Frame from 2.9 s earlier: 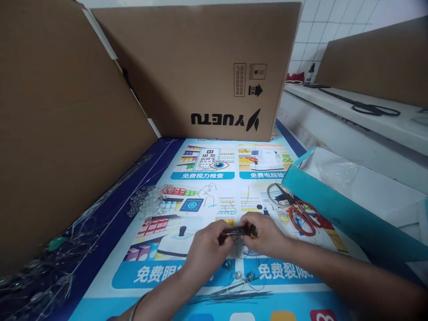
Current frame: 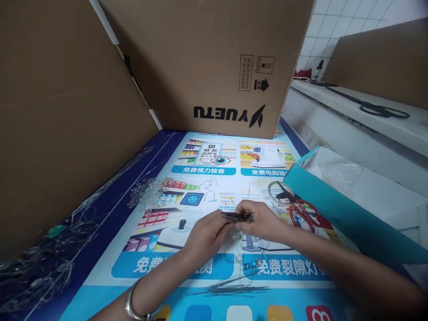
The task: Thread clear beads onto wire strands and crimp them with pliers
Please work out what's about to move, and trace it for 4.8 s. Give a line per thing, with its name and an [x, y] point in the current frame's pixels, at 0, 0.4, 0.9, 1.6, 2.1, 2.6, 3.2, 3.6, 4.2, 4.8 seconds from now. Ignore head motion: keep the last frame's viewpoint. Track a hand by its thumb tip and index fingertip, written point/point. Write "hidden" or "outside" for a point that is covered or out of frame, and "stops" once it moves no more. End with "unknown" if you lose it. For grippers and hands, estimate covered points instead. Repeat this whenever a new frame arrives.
yellow-handled pliers: [241, 217] [247, 204] [244, 194] [242, 198] [251, 199] [256, 206] [249, 217] [249, 215] [249, 217] [249, 219]
wire strand with clear beads: [241, 248] [244, 235] [241, 225] [236, 228] [234, 229] [232, 225] [229, 223] stops
left hand: [229, 224]/[237, 222] [230, 223]/[234, 213] [236, 215]/[236, 214] [230, 210]/[232, 217] [228, 208]/[227, 216] [225, 204]/[225, 213] [223, 202]/[223, 211] stops
right hand: [240, 225]/[238, 219] [241, 212]/[244, 208] [238, 202]/[242, 198] [236, 205]/[239, 202] [245, 202]/[240, 196] [257, 209]/[251, 205] stops

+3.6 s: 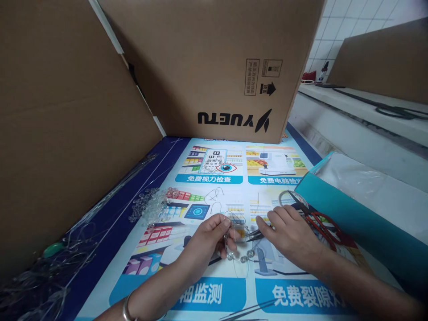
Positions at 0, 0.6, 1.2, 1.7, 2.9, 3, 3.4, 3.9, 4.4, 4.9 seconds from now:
yellow-handled pliers: [261, 234] [261, 235] [261, 238] [258, 236] [261, 239] [260, 247] [270, 228] [273, 226] [276, 223] [276, 223]
wire strand with clear beads: [239, 243] [240, 244] [238, 245] [238, 243] [239, 254] [239, 258] [237, 246] [239, 245] [239, 251] [237, 257]
left hand: [230, 217]/[232, 229] [231, 218]/[232, 228] [230, 219]/[231, 226] [229, 217]/[231, 226] [233, 223]/[233, 231] [234, 226]/[232, 234] [227, 219]/[228, 227] [228, 220]/[230, 228] [232, 223]/[232, 231] [232, 227]/[231, 227]
right hand: [269, 227]/[259, 220] [267, 229]/[258, 223] [270, 230]/[260, 223] [265, 230]/[256, 222] [268, 232]/[260, 226] [268, 238]/[258, 231] [267, 232]/[271, 227] [257, 238]/[256, 237] [259, 240]/[254, 243] [262, 244]/[260, 249]

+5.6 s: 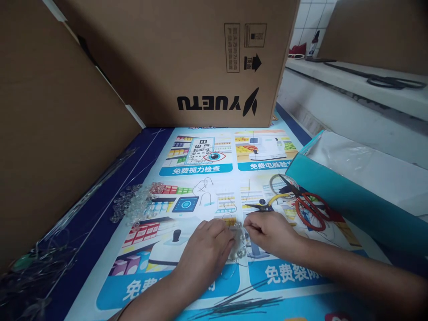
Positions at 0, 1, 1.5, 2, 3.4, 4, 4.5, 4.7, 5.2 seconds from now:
wire strand with clear beads: [235, 243] [238, 244] [237, 244] [237, 249] [229, 250] [230, 251] [229, 250] [227, 250] [220, 247]
left hand: [232, 240]/[234, 243] [230, 240]/[234, 243] [229, 241]/[237, 241] [231, 241]/[235, 242] [218, 214]/[216, 222] [215, 215]/[214, 220] [211, 217]/[210, 221] stops
right hand: [253, 228]/[251, 233] [255, 231]/[254, 235] [252, 231]/[253, 236] [251, 237]/[249, 240] [249, 232]/[254, 240] [250, 234]/[253, 239] [249, 231]/[251, 236] [241, 244]/[238, 244] [232, 252]/[231, 250]

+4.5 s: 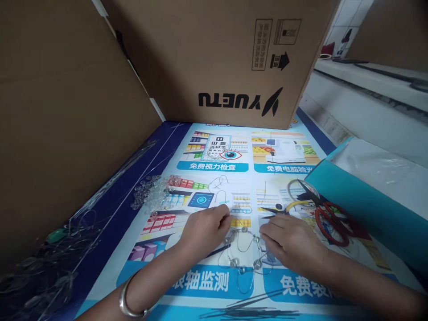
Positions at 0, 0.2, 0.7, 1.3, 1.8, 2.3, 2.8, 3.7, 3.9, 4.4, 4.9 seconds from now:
wire strand with clear beads: [244, 253] [243, 254] [235, 249] [234, 250] [239, 254] [244, 251] [242, 257] [243, 255] [243, 254] [244, 255] [245, 257]
left hand: [227, 217]/[225, 221] [228, 216]/[226, 220] [228, 216]/[225, 220] [228, 217]/[224, 220] [226, 219]/[224, 220] [225, 217]/[224, 220] [226, 221]/[225, 224] [226, 221]/[225, 223] [227, 221]/[227, 218] [234, 246]/[243, 239] [230, 254]/[244, 240]
right hand: [266, 237]/[268, 242] [259, 249]/[254, 248] [247, 256]/[246, 253] [245, 257]/[246, 254] [246, 249]/[249, 249] [254, 242]/[246, 241] [253, 257]/[252, 256] [250, 245]/[249, 246] [251, 245]/[250, 247] [251, 249]/[248, 249] [251, 252]/[252, 253]

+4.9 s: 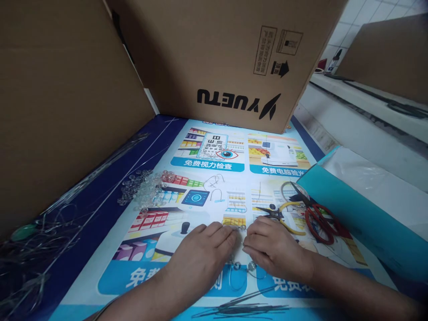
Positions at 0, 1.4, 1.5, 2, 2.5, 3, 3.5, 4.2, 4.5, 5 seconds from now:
wire strand with clear beads: [241, 254] [242, 251] [242, 251] [242, 253] [246, 254] [250, 256] stops
left hand: [225, 252]/[240, 238] [226, 252]/[242, 238] [227, 250]/[242, 238] [234, 238]/[244, 231] [234, 239]/[241, 238] [242, 254]/[250, 248] [237, 252]/[243, 252] [233, 254]/[242, 252] [234, 253]/[244, 250] [234, 254]/[246, 252]
right hand: [247, 249]/[247, 250] [250, 240]/[248, 240] [250, 243]/[246, 243] [248, 246]/[243, 246] [260, 256]/[261, 239] [264, 246]/[260, 242] [263, 242]/[263, 239] [263, 239]/[263, 240] [264, 237]/[266, 242] [266, 243]/[266, 248]

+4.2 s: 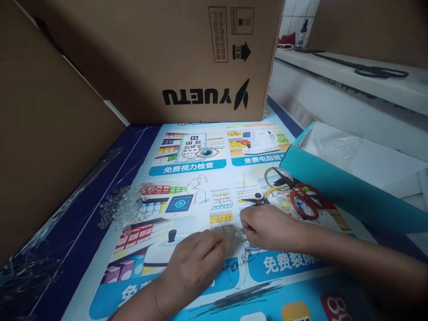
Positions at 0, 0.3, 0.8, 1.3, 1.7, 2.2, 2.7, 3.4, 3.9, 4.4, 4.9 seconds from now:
wire strand with clear beads: [237, 249] [237, 246] [236, 249] [236, 250] [232, 252] [228, 257] [228, 257] [230, 253] [230, 246] [229, 243] [228, 243]
left hand: [220, 250]/[228, 246] [220, 249]/[230, 244] [220, 250]/[232, 245] [222, 254]/[235, 249] [223, 253]/[230, 253] [222, 257]/[229, 255] [223, 255]/[224, 262] [218, 256]/[228, 250] [217, 251]/[227, 247] stops
right hand: [249, 229]/[249, 229] [249, 227]/[251, 231] [252, 232]/[251, 237] [247, 233]/[246, 237] [243, 239]/[243, 243] [239, 245]/[235, 250] [235, 245]/[234, 248] [242, 242]/[235, 245] [236, 242]/[239, 248] [238, 241]/[239, 247] [236, 244]/[240, 247]

